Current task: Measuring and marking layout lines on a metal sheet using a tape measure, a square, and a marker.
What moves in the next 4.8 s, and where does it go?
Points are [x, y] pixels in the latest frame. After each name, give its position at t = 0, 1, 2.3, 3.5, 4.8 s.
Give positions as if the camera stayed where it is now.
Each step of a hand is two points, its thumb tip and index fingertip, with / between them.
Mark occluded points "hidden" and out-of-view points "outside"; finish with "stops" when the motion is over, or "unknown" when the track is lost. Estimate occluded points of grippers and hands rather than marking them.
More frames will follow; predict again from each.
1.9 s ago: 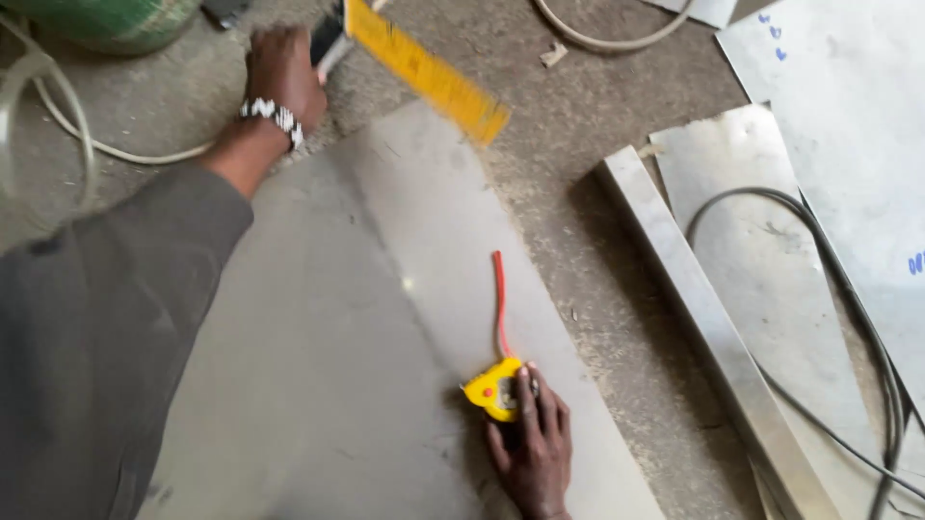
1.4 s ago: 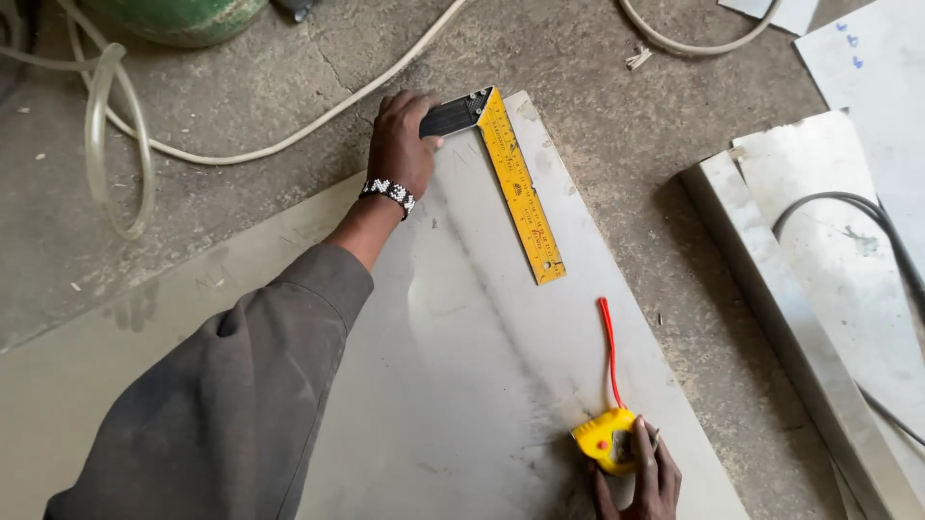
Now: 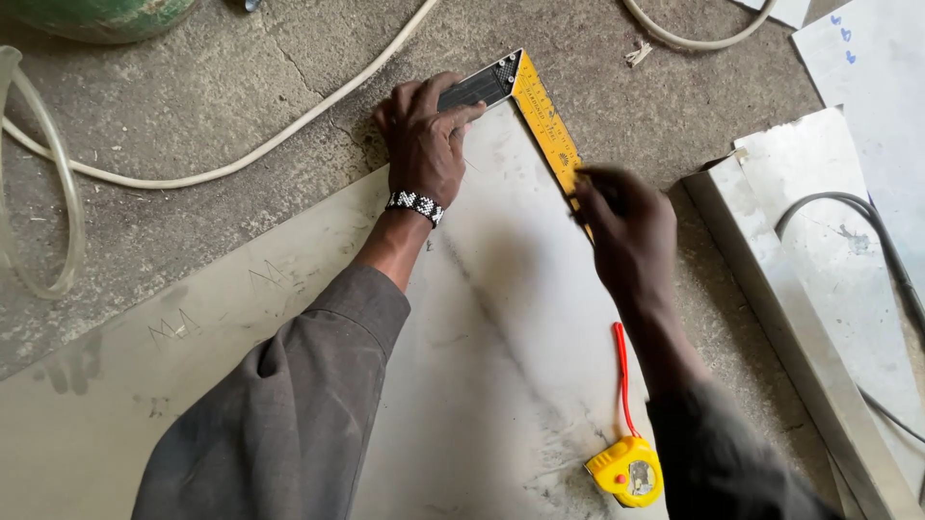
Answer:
yellow try square with black handle: [543, 117] [521, 77] [540, 118] [464, 136] [468, 157]
small pointed metal scriber: [581, 176] [528, 110] [604, 212] [471, 176] [521, 271]
left hand: [462, 129]/[483, 112] [455, 131]/[480, 116] [459, 124]/[479, 110] [385, 167]/[406, 155] [382, 163]/[402, 155]
right hand: [579, 184]/[577, 172] [517, 109]/[528, 123] [599, 215]/[601, 224] [460, 170]/[467, 179] [523, 277]/[524, 292]

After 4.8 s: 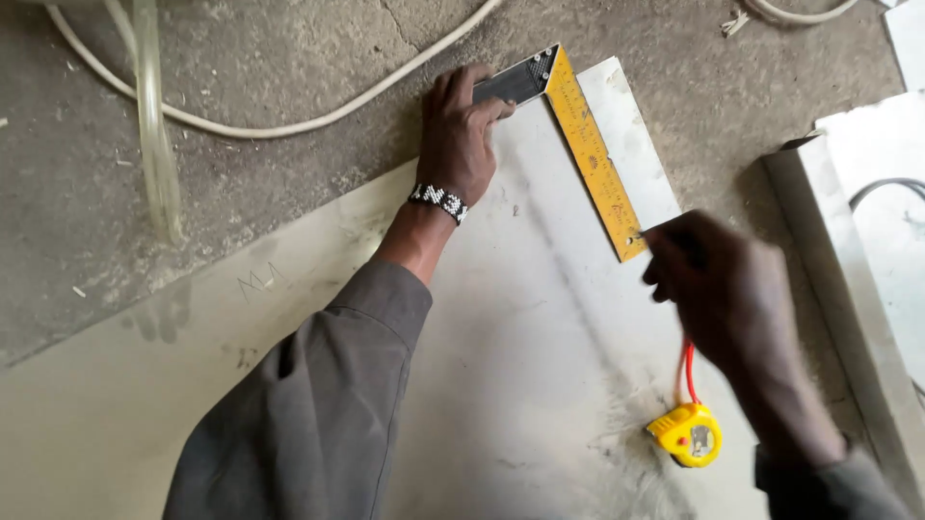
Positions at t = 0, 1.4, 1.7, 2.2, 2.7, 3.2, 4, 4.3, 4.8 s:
yellow try square with black handle: [577, 121] [551, 109] [549, 105] [551, 111] [551, 113] [539, 96] [556, 136] [486, 176] [379, 227]
small pointed metal scriber: [649, 237] [555, 145] [552, 142] [552, 146] [558, 155] [570, 206] [592, 294] [506, 397] [387, 361]
left hand: [482, 124]/[508, 115] [467, 131]/[495, 119] [469, 131]/[494, 118] [465, 132]/[495, 113] [460, 134]/[495, 115] [478, 132]/[496, 117] [466, 134]/[489, 122] [390, 180]/[415, 157] [286, 226]/[307, 220]
right hand: [652, 243]/[649, 258] [549, 139]/[561, 147] [546, 133]/[557, 145] [551, 141]/[558, 152] [556, 148]/[563, 165] [535, 112]/[544, 123] [590, 303]/[598, 318] [508, 404]/[520, 420] [386, 370]/[394, 368]

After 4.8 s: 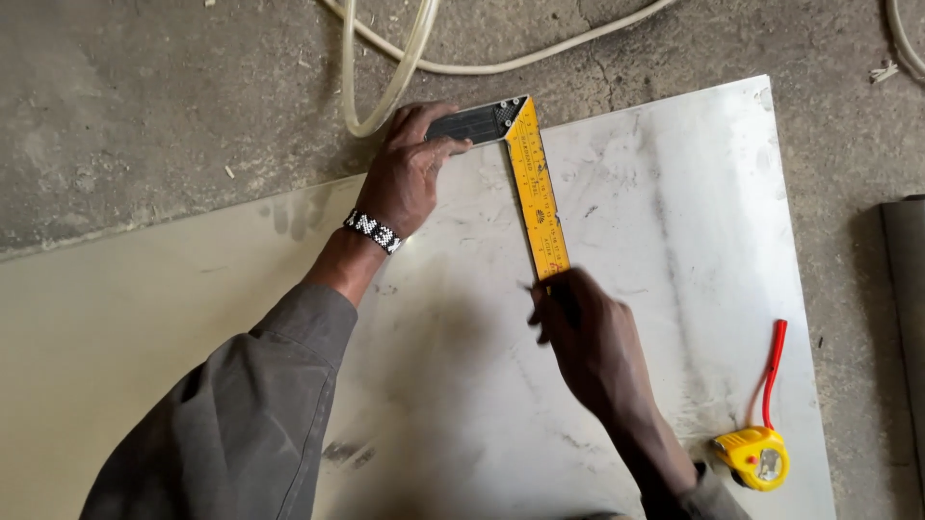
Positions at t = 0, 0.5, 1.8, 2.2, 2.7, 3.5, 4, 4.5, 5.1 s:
yellow try square with black handle: [532, 170] [507, 157] [497, 145] [505, 172] [498, 182] [484, 157] [479, 146] [477, 142] [496, 180]
small pointed metal scriber: [533, 289] [501, 187] hidden hidden [487, 344] [473, 184] hidden hidden hidden
left hand: [447, 149]/[467, 149] [413, 163]/[444, 157] [406, 159]/[439, 154] [405, 161]/[440, 153] [396, 158]/[436, 152] [393, 163]/[428, 150] [396, 163]/[427, 151] [407, 161]/[434, 157] [410, 161]/[434, 153]
right hand: [535, 295]/[535, 298] [496, 184]/[508, 192] [503, 176]/[510, 189] [512, 259]/[520, 278] [491, 343]/[494, 365] [478, 184]/[484, 198] [480, 172]/[478, 186] [471, 174]/[474, 189] [511, 332]/[515, 344]

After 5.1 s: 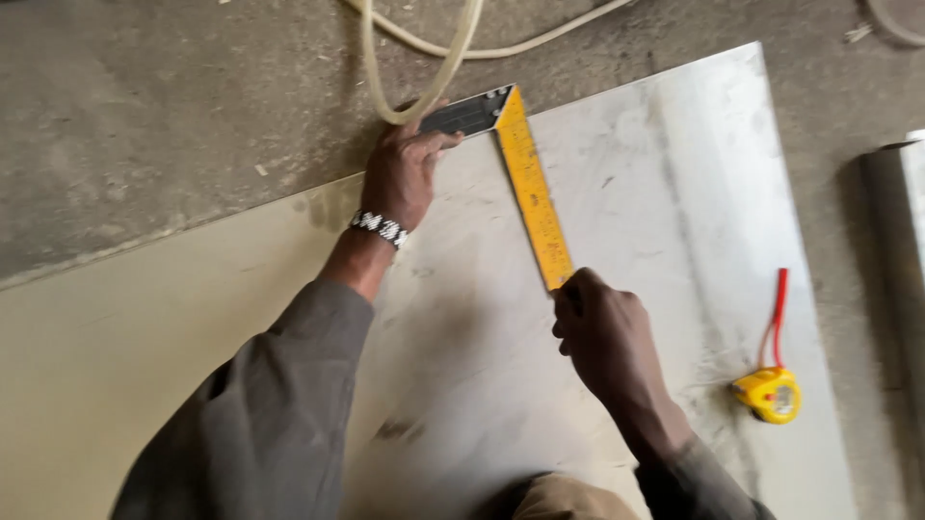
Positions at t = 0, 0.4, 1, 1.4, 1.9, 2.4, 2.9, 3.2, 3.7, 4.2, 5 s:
yellow try square with black handle: [523, 160] [517, 157] [451, 177] [441, 179] [431, 163] [427, 166] [420, 139] [424, 155] [434, 172] [437, 183] [413, 163]
small pointed metal scriber: hidden [488, 320] [479, 318] [471, 309] [430, 191] [431, 194] hidden hidden hidden [457, 285] [410, 192]
left hand: [438, 149]/[462, 139] [427, 147]/[456, 132] [367, 163]/[385, 158] [360, 163]/[371, 166] [359, 168]/[369, 170] [343, 175]/[363, 170] [346, 175]/[363, 176] [350, 174]/[366, 172] [353, 171]/[368, 173] [351, 172]/[366, 172] [330, 179]/[350, 177]
right hand: [557, 301]/[558, 312] [493, 324]/[498, 321] [484, 325]/[486, 322] [469, 310]/[477, 305] [432, 193]/[433, 198] [439, 195]/[439, 208] [415, 156]/[425, 184] [441, 184]/[438, 203] [443, 204]/[452, 220] [456, 289]/[456, 312] [408, 191]/[412, 200]

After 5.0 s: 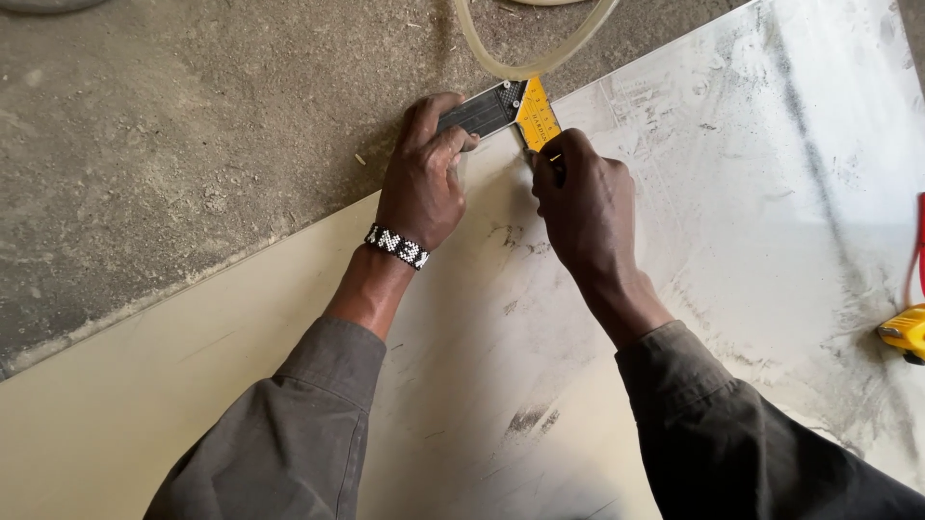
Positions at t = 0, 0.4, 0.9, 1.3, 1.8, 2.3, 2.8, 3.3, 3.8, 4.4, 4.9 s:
yellow try square with black handle: [539, 127] [537, 127] [540, 140] [537, 138] [547, 151] [558, 156] [779, 142] outside outside outside outside
small pointed metal scriber: [542, 159] [536, 160] [543, 182] [538, 173] [585, 268] [629, 360] [654, 411] [702, 410] outside outside outside
left hand: [444, 159]/[470, 152] [445, 159]/[468, 150] [441, 158]/[466, 148] [442, 156]/[466, 147] [442, 157]/[469, 150] [447, 158]/[473, 150] [620, 135]/[677, 106] outside outside outside outside
right hand: [541, 158]/[544, 169] [539, 157]/[540, 175] [548, 179]/[549, 203] [550, 170]/[553, 199] [565, 205]/[578, 224] [637, 371]/[643, 385] [666, 423]/[662, 418] [717, 427]/[705, 432] outside outside outside

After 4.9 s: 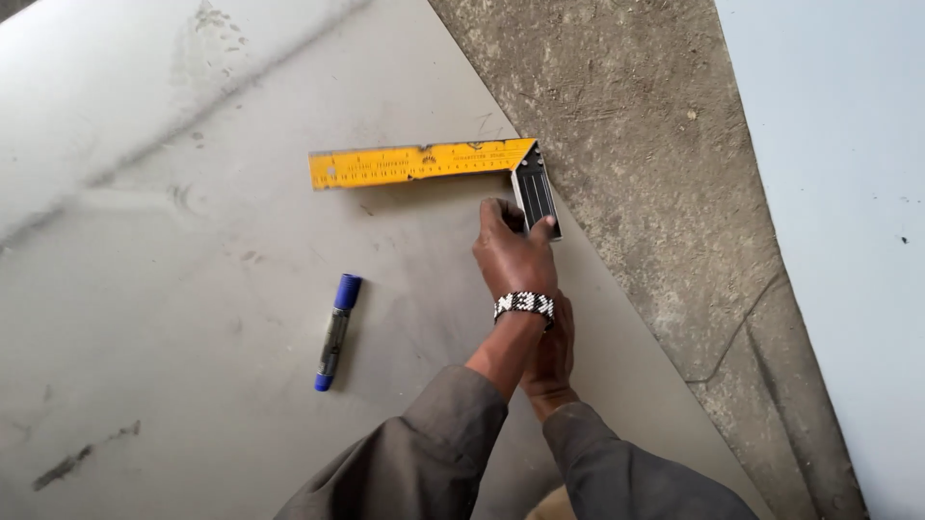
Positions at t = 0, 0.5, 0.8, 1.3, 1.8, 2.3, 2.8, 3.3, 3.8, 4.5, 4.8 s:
yellow try square with black handle: [462, 157] [549, 163] [518, 191] [586, 190] [497, 188] [501, 172] [500, 193] [522, 225] [514, 215] stops
small pointed metal scriber: [576, 294] [611, 272] [576, 254] [562, 235] [568, 225] [572, 226] [573, 236] [591, 251] [578, 306] [560, 230] [553, 215]
left hand: [552, 225]/[520, 221] [540, 181]/[545, 162] [554, 169]/[578, 121] [590, 155]/[586, 166] [574, 154]/[577, 163] [591, 159]/[590, 159] [558, 190]/[590, 180] [575, 212]/[613, 210] [561, 206]/[602, 205] stops
right hand: [515, 315]/[525, 293] [603, 286]/[598, 265] [586, 266]/[567, 254] [567, 253]/[553, 244] [552, 229]/[553, 229] [561, 240]/[561, 241] [560, 250]/[567, 249] [577, 265]/[580, 262] [571, 317]/[581, 302] [558, 232]/[551, 230] [551, 218]/[539, 222]

